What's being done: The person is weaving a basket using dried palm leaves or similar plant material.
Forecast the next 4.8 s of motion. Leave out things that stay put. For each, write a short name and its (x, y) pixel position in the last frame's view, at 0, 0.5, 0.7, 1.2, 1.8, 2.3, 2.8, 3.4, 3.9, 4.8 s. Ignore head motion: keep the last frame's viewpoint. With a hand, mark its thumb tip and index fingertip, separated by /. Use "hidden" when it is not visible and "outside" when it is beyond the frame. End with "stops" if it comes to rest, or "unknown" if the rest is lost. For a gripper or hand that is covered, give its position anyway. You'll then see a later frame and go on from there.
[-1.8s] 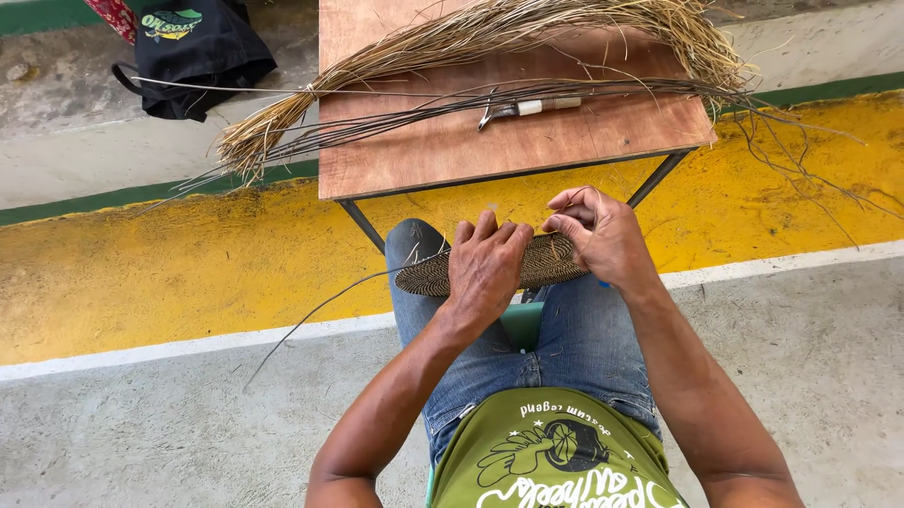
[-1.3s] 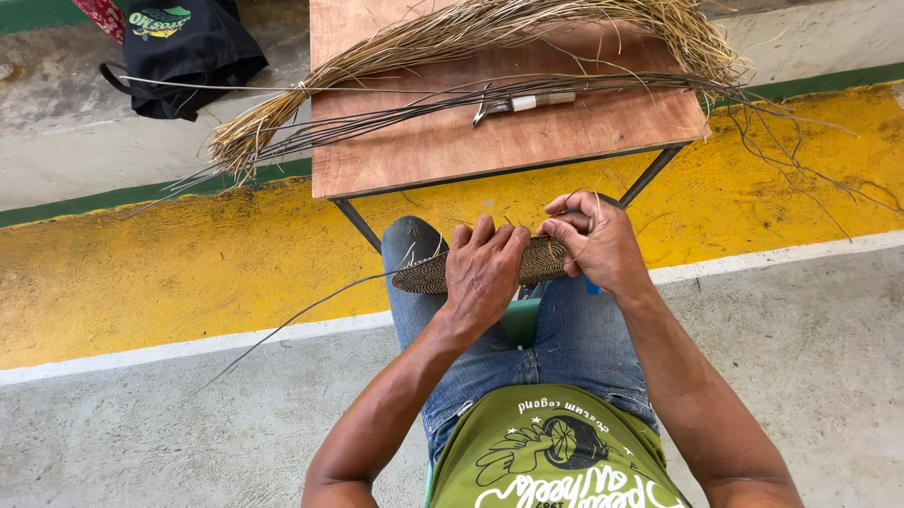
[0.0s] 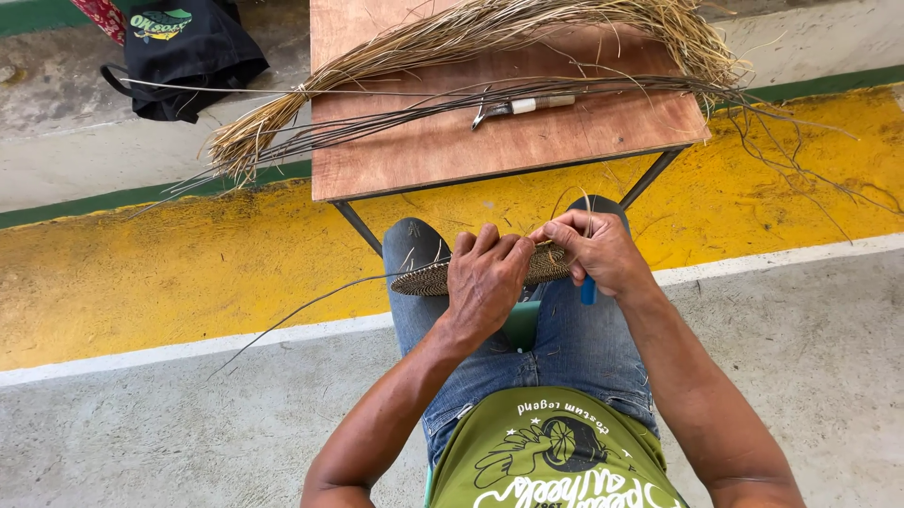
thin tan weaving strand: (582, 206) (576, 300) (565, 296) (546, 222) (523, 183) (524, 176) (527, 187) (584, 238) (543, 239) (557, 212)
blue-handled awl: (588, 289) hidden hidden hidden hidden hidden hidden (671, 286) hidden hidden
left hand: (531, 256)/(528, 243) (532, 278)/(524, 273) (530, 279)/(523, 275) (519, 250)/(516, 243) (507, 233)/(534, 209) (517, 222)/(532, 201) (513, 229)/(531, 202) (503, 229)/(526, 206) (511, 247)/(516, 228) (515, 246)/(518, 225)
right hand: (548, 230)/(542, 239) (552, 272)/(551, 258) (551, 270)/(552, 260) (545, 257)/(550, 246) (540, 193)/(544, 186) (533, 222)/(538, 209) (528, 245)/(532, 223) (671, 224)/(687, 213) (548, 204)/(545, 197) (532, 220)/(525, 224)

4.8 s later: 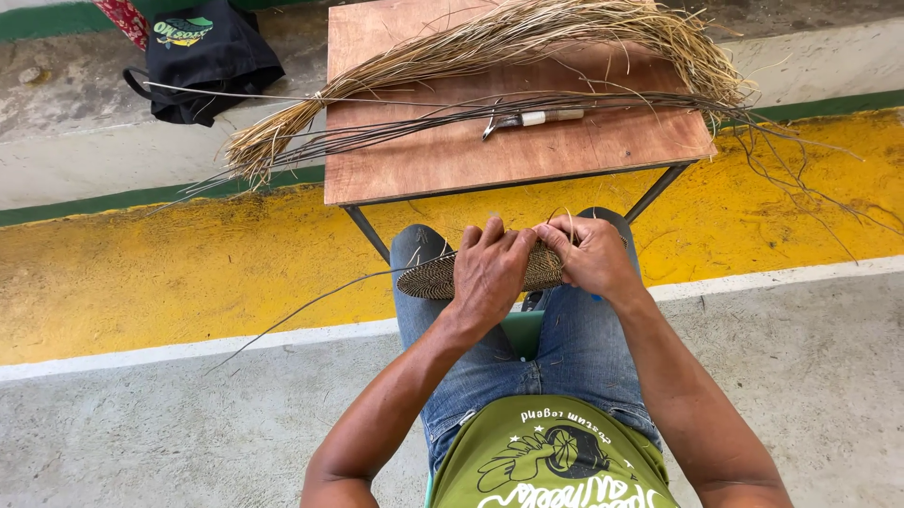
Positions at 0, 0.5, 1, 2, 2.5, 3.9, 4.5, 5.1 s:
thin tan weaving strand: (568, 223) (557, 194) (548, 216) (551, 250) (562, 256) (534, 189) (534, 192) (573, 257)
left hand: (526, 254)/(530, 234) (520, 239)/(536, 220) (530, 232)/(521, 231) (516, 251)/(528, 234) (522, 253)/(528, 236) (521, 247)/(538, 228) stops
right hand: (544, 230)/(536, 233) (535, 243)/(542, 231) (587, 236)/(591, 231) (551, 212)/(548, 204) (542, 229)/(542, 222) (535, 213)/(536, 209) (541, 243)/(542, 234) (616, 269)/(625, 258)

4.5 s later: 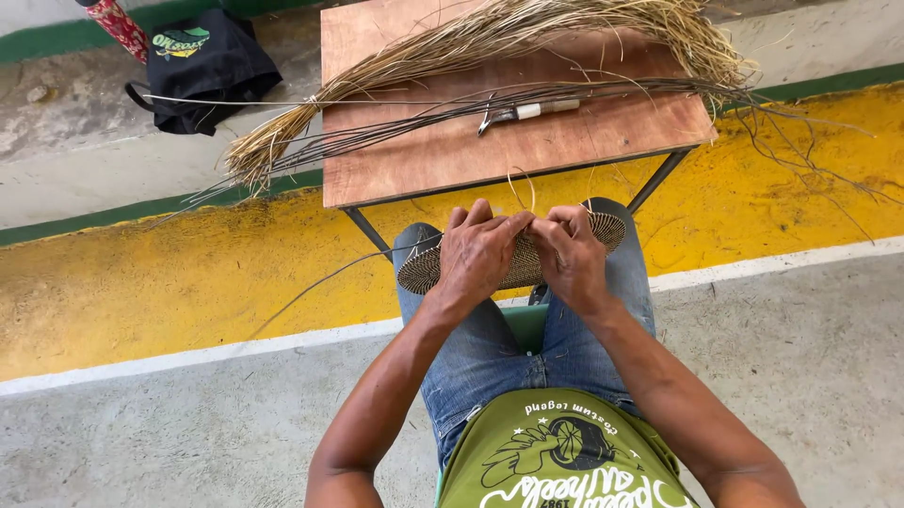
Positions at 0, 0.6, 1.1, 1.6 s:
thin tan weaving strand: (524, 181) (561, 246) (538, 250) (538, 243)
left hand: (516, 234)/(530, 214) (511, 234)/(526, 213) (515, 233)/(511, 220) (511, 246)/(511, 231)
right hand: (534, 232)/(534, 223) (605, 256)/(613, 245) (546, 208)/(540, 193) (538, 209)/(538, 204)

